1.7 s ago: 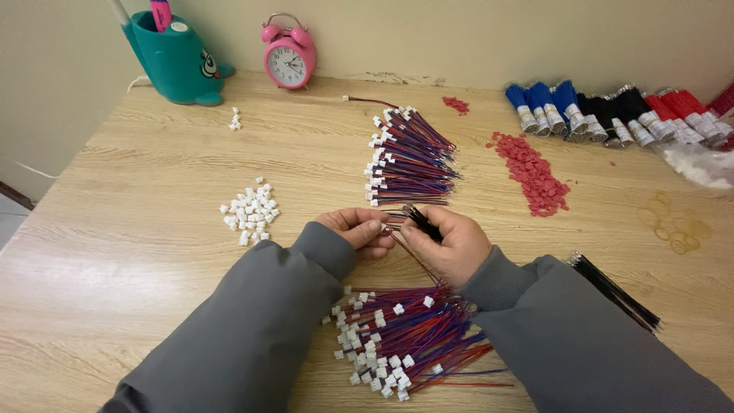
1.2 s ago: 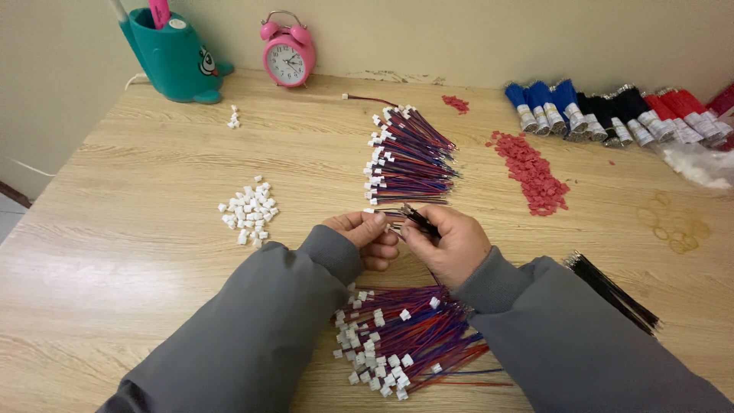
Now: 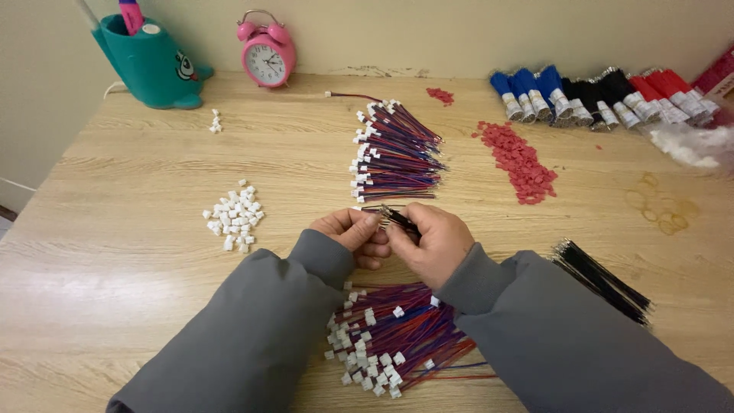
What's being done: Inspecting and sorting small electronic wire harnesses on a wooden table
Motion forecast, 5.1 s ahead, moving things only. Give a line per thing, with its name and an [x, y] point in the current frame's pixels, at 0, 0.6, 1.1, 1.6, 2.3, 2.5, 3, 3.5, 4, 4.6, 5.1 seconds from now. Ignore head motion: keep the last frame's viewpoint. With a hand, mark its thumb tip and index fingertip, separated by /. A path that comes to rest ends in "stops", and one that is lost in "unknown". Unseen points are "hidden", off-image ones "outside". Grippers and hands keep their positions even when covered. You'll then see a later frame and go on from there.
bundle of black wires: [401, 221] [450, 195] [432, 246] [450, 205] [399, 206] [397, 211] [398, 207] [411, 197] stops
red and blue wire harness with white connector: [396, 237] [395, 211] [392, 213] [392, 213] hidden hidden hidden hidden hidden hidden hidden
red and blue wire harness with white connector: hidden [433, 244] [432, 259] [448, 235] [404, 228] [414, 245] [414, 244] [414, 243] [412, 243] [405, 243] [413, 239]
red and blue wire harness with white connector: hidden [409, 254] [409, 254] [432, 257] [426, 282] stops
left hand: [373, 216]/[376, 226] [356, 194]/[356, 205] [354, 195]/[349, 185] [403, 268]/[412, 258] [382, 227]/[371, 205] [383, 223]/[380, 218] [377, 216]/[376, 211] [372, 215]/[376, 210] [371, 212]/[374, 211] [371, 213]/[375, 213] [372, 218]/[370, 205]
right hand: [391, 229]/[399, 232] [435, 202]/[426, 206] [430, 271]/[431, 252] [436, 225]/[440, 221] [392, 223]/[394, 221] [385, 221]/[388, 219] [391, 212]/[394, 221] [392, 208]/[394, 205] [389, 207]/[390, 204] [392, 212]/[393, 209] [396, 212]/[398, 207]

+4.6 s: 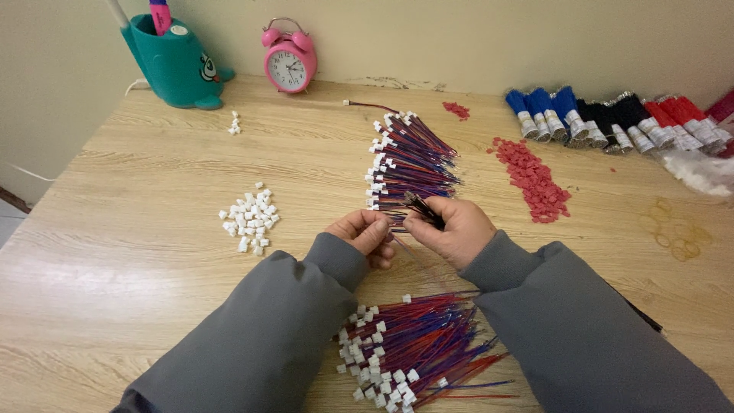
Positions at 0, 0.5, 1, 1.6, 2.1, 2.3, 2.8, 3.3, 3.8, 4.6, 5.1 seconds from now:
bundle of black wires: [425, 211] [430, 210] [428, 211] [422, 217] [418, 222] [418, 220] [418, 220] [438, 195] [512, 219] [433, 217] [437, 224]
red and blue wire harness with white connector: [419, 255] [426, 251] [431, 252] [418, 249] [422, 260] [412, 248] [409, 243] [408, 220] [409, 228] [398, 228] hidden
red and blue wire harness with white connector: [442, 295] [442, 295] [442, 295] [442, 295] [442, 295] [442, 295] [442, 295] [442, 295] [442, 295] [437, 296] [424, 254]
left hand: [386, 223]/[389, 223] [386, 228]/[385, 215] [384, 227]/[382, 216] [387, 228]/[381, 219] [389, 229]/[383, 221] [390, 227]/[384, 220] [387, 226]/[382, 219] [366, 213]/[358, 205] [373, 219]/[372, 192] [414, 297]/[415, 284] [388, 238]/[394, 227]
right hand: [407, 223]/[408, 221] [412, 224]/[414, 218] [412, 224]/[414, 220] [407, 230]/[413, 225] [405, 231]/[408, 227] [407, 228]/[409, 228] [403, 227]/[406, 226] [426, 206]/[427, 215] [491, 202]/[482, 225] [418, 223]/[423, 232] [415, 235]/[418, 231]

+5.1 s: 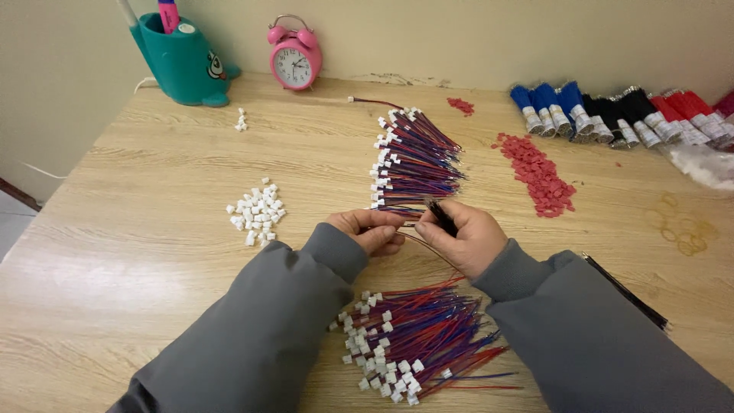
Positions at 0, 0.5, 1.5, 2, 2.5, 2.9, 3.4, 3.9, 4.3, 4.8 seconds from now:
bundle of black wires: [442, 217] [435, 222] [429, 229] [461, 215] [415, 274] [419, 277] [429, 244] [419, 234] [426, 227] [436, 225]
red and blue wire harness with white connector: [429, 245] [426, 240] [429, 243] [413, 219] [423, 226] [423, 226] [423, 226] hidden hidden hidden
red and blue wire harness with white connector: hidden hidden hidden hidden hidden [434, 305] [425, 261] [426, 252] stops
left hand: [393, 231]/[398, 220] [395, 233]/[396, 219] [402, 232]/[400, 221] [384, 217]/[381, 200] [390, 229]/[394, 216] [388, 227]/[392, 222] [398, 247]/[400, 243] [402, 241]/[401, 231] [398, 234]/[399, 232] [398, 233]/[400, 229]
right hand: [420, 228]/[423, 224] [417, 233]/[420, 227] [417, 237]/[420, 229] [443, 223]/[439, 215] [407, 289]/[412, 277] [404, 298]/[407, 282] [410, 259]/[414, 249] [419, 246]/[417, 252] [420, 234]/[419, 245] [417, 228]/[418, 229]

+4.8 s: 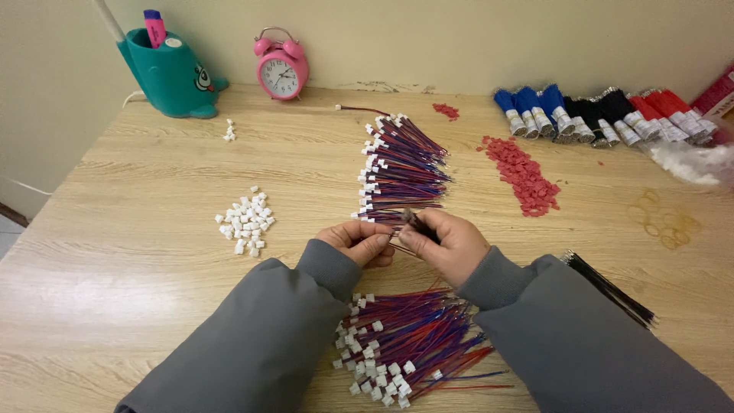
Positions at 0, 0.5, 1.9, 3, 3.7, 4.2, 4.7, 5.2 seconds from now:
bundle of black wires: [422, 227] [426, 225] [433, 215] [432, 241] [415, 234] [421, 230] [433, 225] [431, 228]
red and blue wire harness with white connector: [414, 252] [411, 248] [404, 228] [402, 221] hidden hidden hidden hidden
left hand: [386, 237]/[388, 233] [382, 235]/[384, 226] [381, 230]/[381, 218] [386, 237]/[396, 235] [395, 241]/[396, 235] [395, 237]/[396, 235] [388, 235]/[391, 235] [383, 233]/[388, 235]
right hand: [403, 231]/[404, 232] [404, 234]/[406, 230] [418, 217]/[417, 212] [414, 259]/[419, 253] [410, 240]/[413, 254] [408, 243]/[411, 248] [408, 237]/[410, 238] [408, 239]/[411, 237]

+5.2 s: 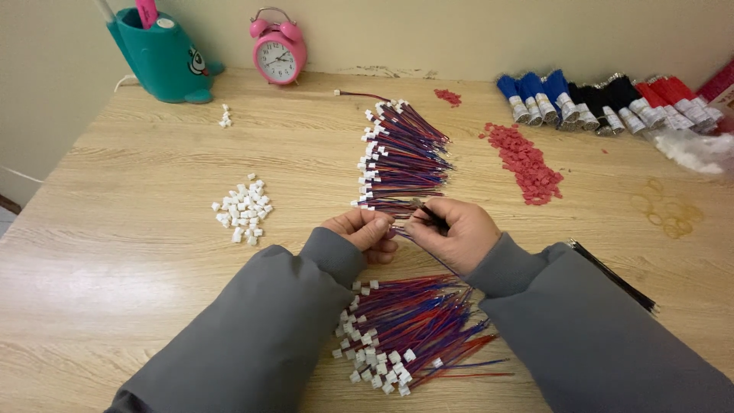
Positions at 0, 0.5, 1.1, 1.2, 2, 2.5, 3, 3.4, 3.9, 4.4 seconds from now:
bundle of black wires: [432, 216] [430, 218] [425, 224] [425, 224] [449, 189] [538, 158] [409, 274] [421, 244] [423, 240] [419, 226]
red and blue wire harness with white connector: [427, 249] [422, 251] [418, 245] [418, 246] [426, 243] [423, 234] [421, 233] hidden hidden hidden
small bunch of red and blue wire harnesses: hidden hidden hidden hidden hidden hidden [415, 294] [422, 261] stops
left hand: [383, 221]/[389, 223] [386, 219]/[391, 223] [394, 224]/[395, 228] [393, 227]/[396, 231] [411, 259]/[404, 234] [382, 228]/[384, 223] [372, 220]/[379, 201] [386, 230]/[395, 231] [394, 247]/[393, 236] [389, 234]/[391, 228]
right hand: [409, 227]/[412, 225] [409, 228]/[414, 226] [406, 235]/[414, 234] [409, 232]/[413, 233] [434, 189]/[437, 209] [526, 138]/[514, 147] [398, 289]/[410, 275] [415, 259]/[417, 251] [407, 249]/[413, 249] [414, 233]/[415, 242]

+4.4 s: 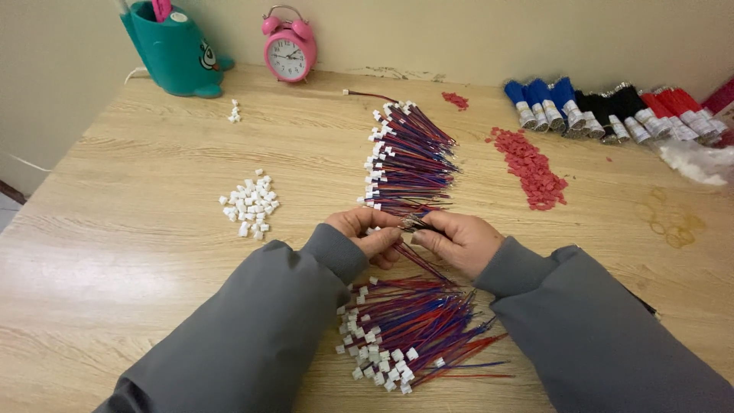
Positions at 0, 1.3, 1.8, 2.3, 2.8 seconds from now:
left hand: [395, 233]/[396, 227] [391, 220]/[396, 222] [392, 216]/[398, 220] [393, 219]/[395, 223] [398, 225]/[401, 227]
right hand: [420, 232]/[420, 242] [416, 226]/[417, 226] [417, 230]/[420, 228] [415, 236]/[424, 236] [414, 235]/[420, 236]

